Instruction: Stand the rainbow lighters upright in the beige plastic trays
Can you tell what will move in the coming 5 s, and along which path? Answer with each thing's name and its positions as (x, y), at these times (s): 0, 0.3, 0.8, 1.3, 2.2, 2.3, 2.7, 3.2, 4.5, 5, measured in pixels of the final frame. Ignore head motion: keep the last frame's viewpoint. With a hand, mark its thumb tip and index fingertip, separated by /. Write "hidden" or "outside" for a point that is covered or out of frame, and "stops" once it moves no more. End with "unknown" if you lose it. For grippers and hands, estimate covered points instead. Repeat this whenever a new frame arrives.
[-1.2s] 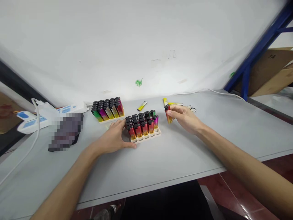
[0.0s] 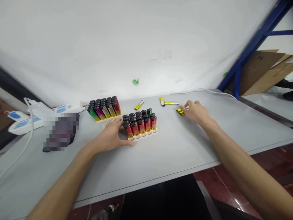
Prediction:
silver and yellow lighter: (181, 112) (182, 114) (177, 110) (171, 104) (171, 112) (172, 112) (172, 110) (146, 128) (143, 130) (137, 131)
left hand: (133, 143)/(131, 124) (134, 143)/(131, 125) (136, 141)/(132, 127) (138, 135)/(133, 125) (137, 141)/(130, 128) (137, 141)/(130, 127) (139, 140)/(131, 124) (145, 141)/(139, 125) (145, 140)/(138, 129) (144, 138)/(137, 127)
right hand: (181, 104)/(185, 107) (181, 112)/(183, 109) (176, 110)/(178, 110) (170, 102)/(166, 109) (168, 102)/(175, 117) (168, 104)/(175, 117) (172, 100)/(167, 113) (146, 132)/(149, 125) (142, 132)/(144, 128) (149, 123)/(159, 132)

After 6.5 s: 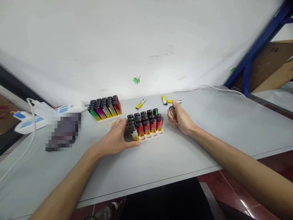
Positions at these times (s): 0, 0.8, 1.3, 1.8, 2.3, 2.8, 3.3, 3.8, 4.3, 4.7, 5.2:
silver and yellow lighter: (173, 112) (172, 111) (143, 134) (142, 131) (141, 129) (140, 131) stops
silver and yellow lighter: (164, 100) (164, 100) (164, 100) (164, 100) (164, 100) (164, 100) (166, 104) (174, 103) (165, 107) (168, 107) (168, 108)
left hand: (140, 144)/(136, 126) (141, 143)/(135, 115) (145, 143)/(133, 107) (146, 138)/(132, 107) (145, 138)/(131, 109) (144, 137)/(133, 111) (142, 140)/(133, 112) (142, 143)/(139, 123) stops
right hand: (171, 101)/(175, 118) (168, 106)/(171, 112) (144, 138)/(145, 132) (142, 132)/(146, 127) (149, 129)/(150, 130) (165, 102)/(165, 102) (165, 108)/(168, 107) (171, 97)/(172, 101) (161, 106)/(167, 116) (165, 111)/(176, 112) (163, 110)/(176, 112)

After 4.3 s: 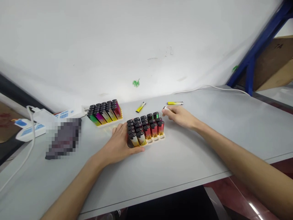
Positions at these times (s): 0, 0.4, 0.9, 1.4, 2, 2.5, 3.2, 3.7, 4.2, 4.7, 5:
silver and yellow lighter: (166, 110) (169, 110) (169, 111) (168, 107) (180, 112) (158, 129) (149, 135) stops
silver and yellow lighter: (175, 103) (175, 103) (175, 103) (175, 103) (175, 103) (175, 103) (175, 103) (175, 103) (175, 104) (175, 101) (169, 109)
right hand: (162, 110)/(168, 119) (166, 114)/(177, 114) (164, 113)/(177, 115) (165, 107)/(172, 115) (176, 96)/(168, 107) (154, 133)/(156, 129) (154, 138)/(144, 137) (162, 123)/(155, 124) (179, 106)/(178, 103) (173, 99)/(176, 102) (167, 107)/(165, 97)

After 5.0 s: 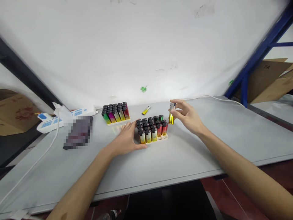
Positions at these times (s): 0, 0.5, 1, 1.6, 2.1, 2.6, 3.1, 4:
silver and yellow lighter: (172, 113) (165, 126) (165, 129) (163, 131) (161, 133) stops
silver and yellow lighter: (146, 110) (146, 110) (146, 110) (146, 110) (146, 110) (146, 110) (146, 110) (154, 112)
right hand: (172, 110)/(170, 102) (167, 122)/(166, 118) (168, 125)/(165, 122) (166, 128)/(163, 123) (165, 130)/(162, 129) (166, 132)/(162, 132) (171, 107)/(168, 109) (159, 112)/(159, 113)

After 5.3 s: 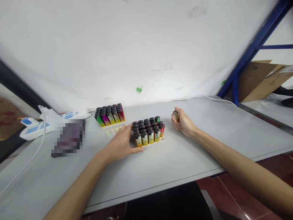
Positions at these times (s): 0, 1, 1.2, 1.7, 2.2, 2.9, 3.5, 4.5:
silver and yellow lighter: (176, 116) (172, 116) (171, 119) (170, 119) (169, 122) (168, 123) (167, 129) (164, 133)
right hand: (174, 107)/(178, 121) (169, 111)/(167, 118) (167, 114)/(168, 118) (169, 113)/(168, 116) (167, 116)/(166, 118) (166, 117)/(165, 119) (169, 127)/(169, 124) (165, 131)/(166, 128)

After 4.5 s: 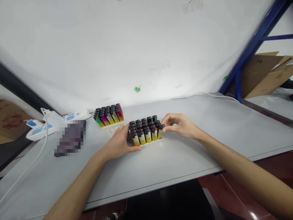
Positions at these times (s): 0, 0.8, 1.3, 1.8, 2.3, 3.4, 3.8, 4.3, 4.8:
beige tray of lighters with red and silver rows: (146, 131) (140, 133) (112, 128) (114, 120) (116, 113) (115, 114) (115, 114) (116, 113) (134, 118)
beige tray of multicolored lighters: (109, 116) (109, 116) (109, 112) (110, 109) (115, 102) stops
silver and yellow lighter: (136, 139) (129, 141) (102, 137) (104, 127) (106, 118) (106, 118) (106, 118) hidden hidden
silver and yellow lighter: (142, 138) (135, 139) (108, 134) (110, 125) (111, 117) (111, 117) (111, 117) hidden hidden
silver and yellow lighter: (148, 136) (142, 138) (114, 131) (116, 123) (116, 116) (115, 116) (115, 116) hidden hidden
silver and yellow lighter: (154, 134) (148, 136) (120, 128) (121, 122) (121, 115) (120, 114) (120, 114) hidden hidden
silver and yellow lighter: (161, 132) (155, 135) (125, 126) (127, 120) (126, 114) (125, 113) (125, 113) (126, 113) (142, 123)
left hand: (141, 148)/(137, 128) (135, 148)/(133, 124) (111, 139)/(91, 124) (118, 127)/(106, 119) (120, 120)/(114, 114) (152, 136)/(152, 129) (150, 135)/(151, 130) (125, 118)/(118, 107) (141, 124)/(137, 115)
right hand: (161, 130)/(163, 127) (159, 135)/(156, 123) (157, 128)/(154, 125) (156, 127)/(153, 126) (158, 126)/(155, 125) (172, 114)/(171, 114) (171, 117)/(171, 116) (169, 116)/(168, 118) (164, 117)/(164, 116)

